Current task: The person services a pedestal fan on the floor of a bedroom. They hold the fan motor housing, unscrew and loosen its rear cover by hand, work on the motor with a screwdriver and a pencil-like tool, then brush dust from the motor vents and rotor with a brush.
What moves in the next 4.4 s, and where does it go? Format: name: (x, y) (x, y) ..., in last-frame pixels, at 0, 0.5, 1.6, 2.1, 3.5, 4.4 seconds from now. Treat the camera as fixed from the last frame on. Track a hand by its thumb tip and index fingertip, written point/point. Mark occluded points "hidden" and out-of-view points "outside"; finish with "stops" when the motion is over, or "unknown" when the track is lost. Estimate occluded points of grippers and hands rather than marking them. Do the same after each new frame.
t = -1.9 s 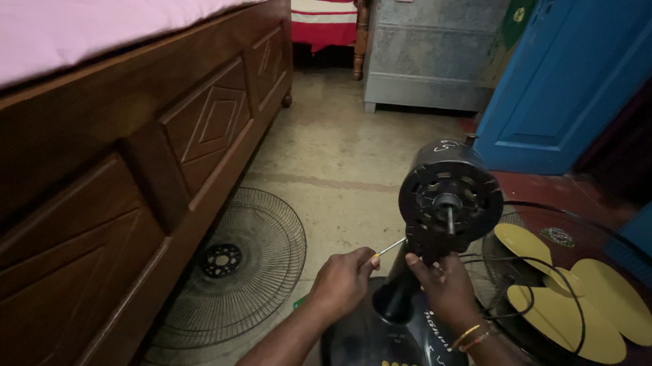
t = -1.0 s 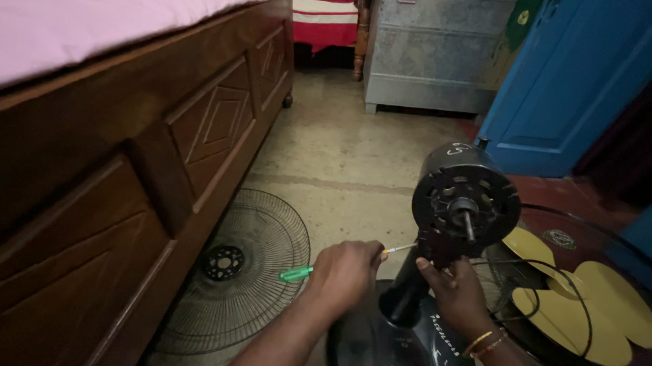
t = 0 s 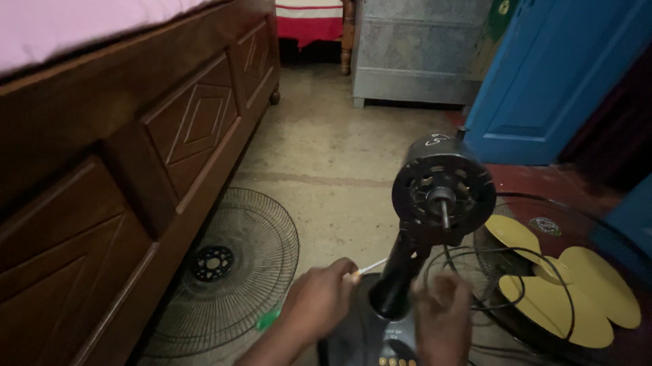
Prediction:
yellow screwdriver with green handle: (336, 285) (355, 285) (463, 272) (452, 271) stops
left hand: (352, 277)/(351, 277) (361, 283)/(368, 275) (397, 237)/(393, 231) (397, 241)/(394, 232) (397, 241)/(396, 236) (397, 241)/(398, 237)
right hand: (408, 286)/(426, 278) (341, 346)/(335, 322) (451, 276)/(444, 261) (453, 277)/(437, 255) (456, 270)/(435, 253) (458, 267)/(435, 253)

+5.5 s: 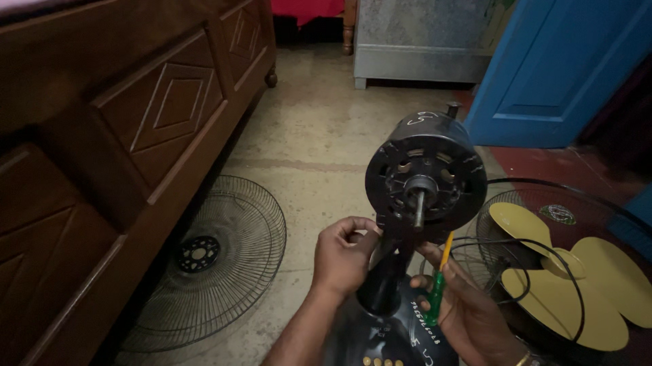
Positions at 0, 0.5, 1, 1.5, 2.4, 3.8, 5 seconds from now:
yellow screwdriver with green handle: (442, 266) (443, 267) (442, 266) (443, 266) (443, 266) (482, 247) (508, 252)
left hand: (377, 233)/(380, 233) (375, 233)/(373, 228) (375, 236)/(375, 232) (379, 232)/(379, 227) (379, 237)/(380, 234) (428, 245)/(386, 235) (430, 254)/(388, 237)
right hand: (449, 263)/(424, 247) (450, 263)/(426, 247) (449, 263)/(424, 248) (451, 263)/(426, 247) (448, 263)/(425, 247) (489, 278)/(492, 265) (533, 262)/(533, 255)

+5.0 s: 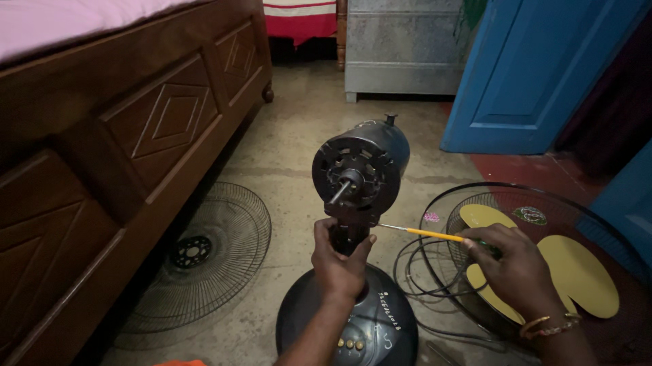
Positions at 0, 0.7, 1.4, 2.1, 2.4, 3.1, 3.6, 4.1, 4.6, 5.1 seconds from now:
yellow screwdriver with green handle: (441, 236) (444, 229) (444, 222) (442, 227) (442, 230) (444, 225) (442, 226) (440, 226) (442, 233) (441, 227)
right hand: (459, 243)/(462, 238) (469, 238)/(473, 235) (467, 230)/(473, 227) (466, 232)/(468, 228) (459, 239)/(467, 235) (465, 238)/(472, 224) (464, 234)/(467, 226) (464, 235)/(469, 222) (460, 244)/(464, 235) (462, 231)/(464, 228)

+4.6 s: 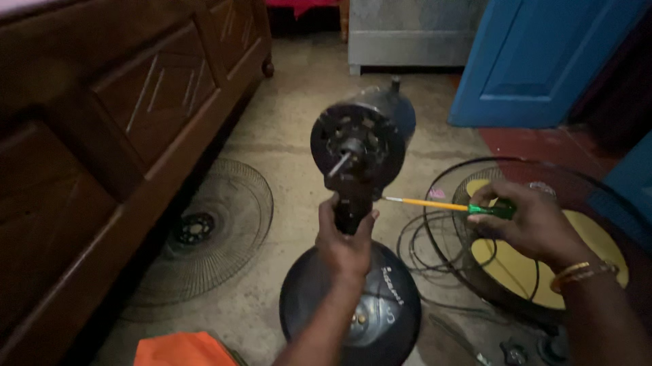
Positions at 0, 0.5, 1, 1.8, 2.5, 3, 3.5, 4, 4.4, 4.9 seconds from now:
right hand: (467, 217)/(472, 207) (469, 203)/(472, 201) (469, 199)/(471, 197) (465, 215)/(471, 204) (469, 202)/(469, 197) (461, 217)/(468, 207) (470, 212)/(478, 193) (476, 210)/(484, 193) (474, 207)/(482, 192) (476, 208)/(479, 190)

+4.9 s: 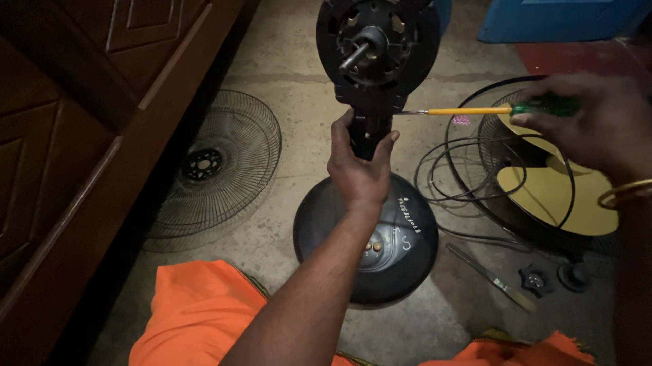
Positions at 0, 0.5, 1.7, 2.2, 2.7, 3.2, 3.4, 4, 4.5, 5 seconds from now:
black pedestal fan body with motor: (377, 47) (376, 45) (378, 57) (379, 55) (375, 56) (376, 55) (376, 55) (380, 56) (389, 64) (396, 62)
yellow screwdriver with green handle: (485, 111) (494, 85) outside (515, 27) (474, 188) (459, 195) stops
long-handled paintbrush: (490, 277) (490, 277) (490, 277) (490, 277) (490, 277) (490, 277) (467, 255) (480, 187) outside hidden
left hand: (395, 133)/(355, 112) (394, 133)/(353, 113) (392, 127)/(359, 111) (394, 132)/(355, 109) (393, 136)/(353, 112) (392, 138)/(352, 113) (393, 138)/(355, 112) (397, 124)/(399, 100) (412, 109)/(399, 85) (422, 93)/(393, 72)
right hand: (516, 123)/(522, 101) (509, 117)/(510, 94) (503, 116)/(498, 109) (499, 126)/(495, 128) (472, 219)/(470, 210) (480, 228)/(476, 223) (474, 258)/(483, 257) (474, 209)/(478, 200) (564, 69)/(545, 64) (542, 20)/outside

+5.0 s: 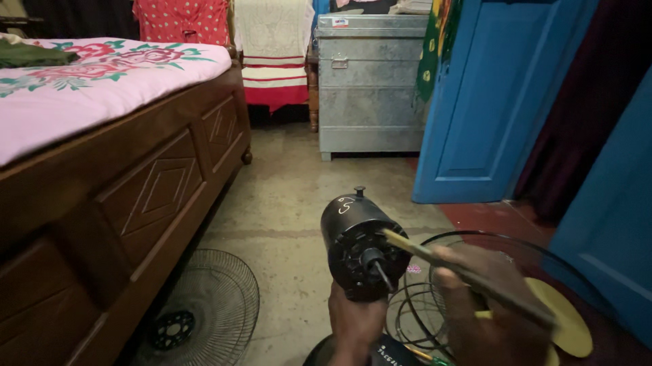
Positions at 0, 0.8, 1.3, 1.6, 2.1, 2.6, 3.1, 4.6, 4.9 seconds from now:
long-handled paintbrush: (466, 276) (486, 269) (483, 277) (473, 302) hidden hidden (418, 304) (444, 318) (452, 259)
left hand: (386, 278)/(363, 260) (383, 286)/(356, 255) (384, 285)/(363, 262) (386, 293)/(366, 266) (388, 314)/(312, 247) (362, 308)/(353, 203) (359, 311)/(346, 204) stops
right hand: (445, 272)/(443, 254) (451, 252)/(445, 255) (443, 254)/(439, 245) (424, 269)/(430, 260) (456, 303)/(465, 288) (453, 317)/(459, 294) (403, 272)/(408, 255) (412, 269)/(414, 259) (422, 238)/(427, 232)

